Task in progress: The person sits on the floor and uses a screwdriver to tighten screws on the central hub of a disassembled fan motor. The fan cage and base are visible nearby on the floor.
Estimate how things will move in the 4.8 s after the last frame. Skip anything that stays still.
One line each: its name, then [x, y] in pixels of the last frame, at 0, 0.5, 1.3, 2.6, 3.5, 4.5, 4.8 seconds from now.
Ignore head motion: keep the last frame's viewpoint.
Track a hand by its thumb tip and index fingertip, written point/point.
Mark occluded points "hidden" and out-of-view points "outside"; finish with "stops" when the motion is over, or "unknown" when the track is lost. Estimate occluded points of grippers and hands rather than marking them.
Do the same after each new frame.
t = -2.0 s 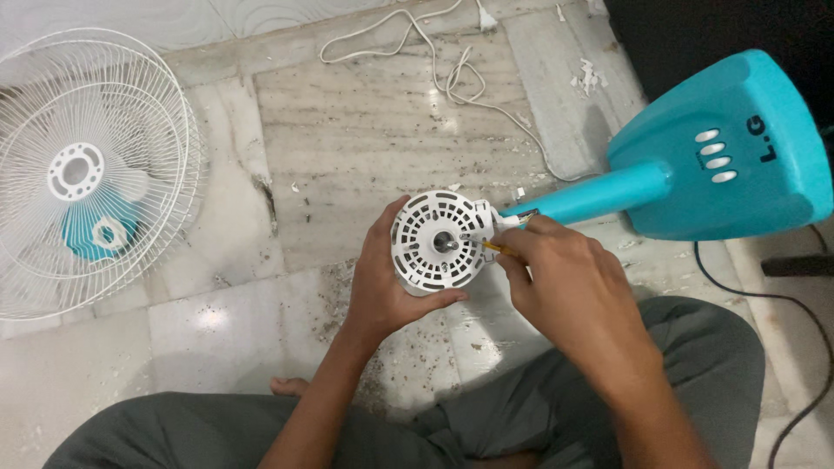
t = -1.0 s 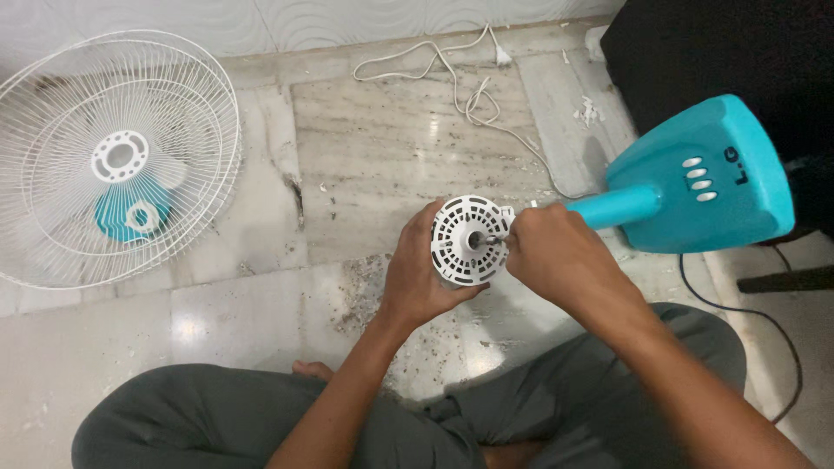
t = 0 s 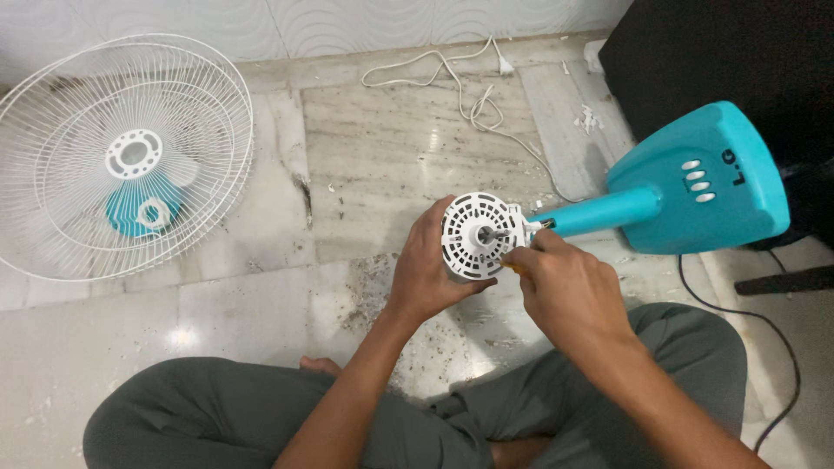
right hand: [523, 272]/[510, 261] [527, 277]/[516, 268] [503, 262]/[511, 270] [517, 274]/[516, 259] [512, 264]/[514, 267] [520, 275]/[515, 265] [519, 273]/[508, 273]

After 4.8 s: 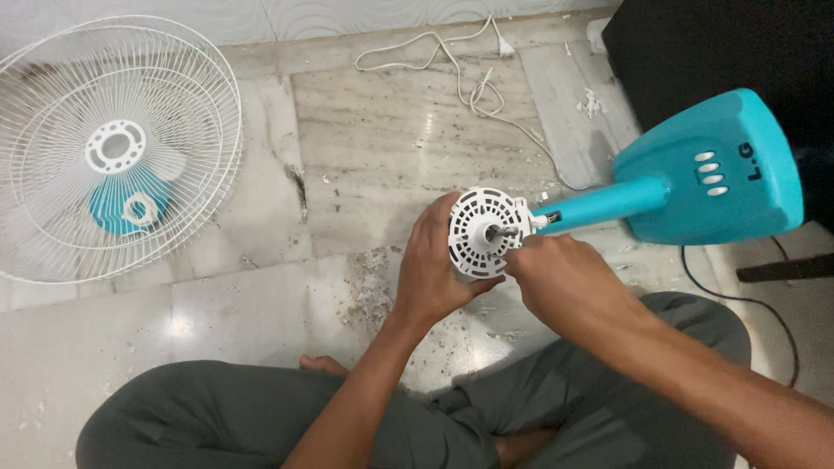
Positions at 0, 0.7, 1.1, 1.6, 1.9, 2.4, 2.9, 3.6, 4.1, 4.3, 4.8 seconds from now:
turquoise fan body with white motor: [620, 199] [625, 205] [627, 206] [626, 206] [627, 206] [624, 197] [637, 203] [638, 196] [641, 195] [649, 211] [645, 206]
small yellow screwdriver: hidden hidden [536, 242] [538, 242] [536, 237] [546, 244] [555, 250] hidden hidden hidden [534, 239]
right hand: [528, 273]/[516, 273] [539, 263]/[542, 258] [544, 250]/[537, 234] [544, 254]/[541, 238] [548, 248]/[543, 245] [541, 248]/[541, 253] [544, 255]/[547, 244] [487, 258]/[490, 249] [486, 256]/[491, 246] [483, 248]/[486, 235] [504, 224]/[514, 196]

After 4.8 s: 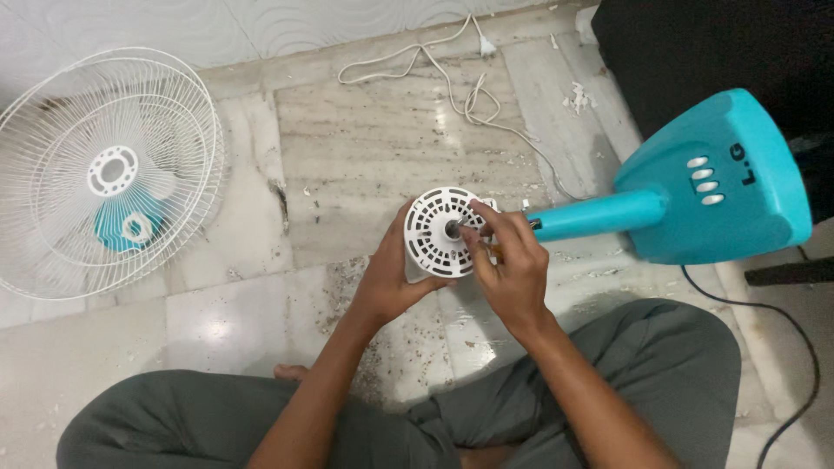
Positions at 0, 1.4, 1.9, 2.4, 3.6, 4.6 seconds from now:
turquoise fan body with white motor: [612, 212] [618, 236] [603, 228] [603, 228] [597, 209] [597, 198]
small yellow screwdriver: [494, 248] [494, 291] [476, 288] [474, 282] [463, 283] [480, 277]
left hand: [455, 283]/[415, 200] [400, 222]/[405, 223] [434, 251]/[431, 248] [432, 249]/[426, 230] [461, 292]/[436, 202] [438, 256]/[442, 241]
right hand: [465, 232]/[473, 203] [462, 263]/[467, 243] [443, 264]/[443, 246] [444, 258]/[444, 242] [448, 265]/[444, 239] [440, 265]/[446, 249]

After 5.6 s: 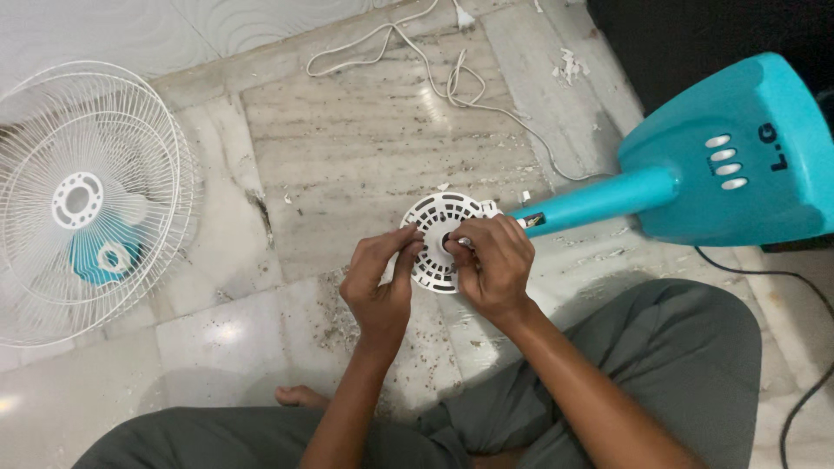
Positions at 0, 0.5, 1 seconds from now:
left hand: [416, 243]/[411, 227] [431, 249]/[420, 224] [429, 251]/[430, 233]

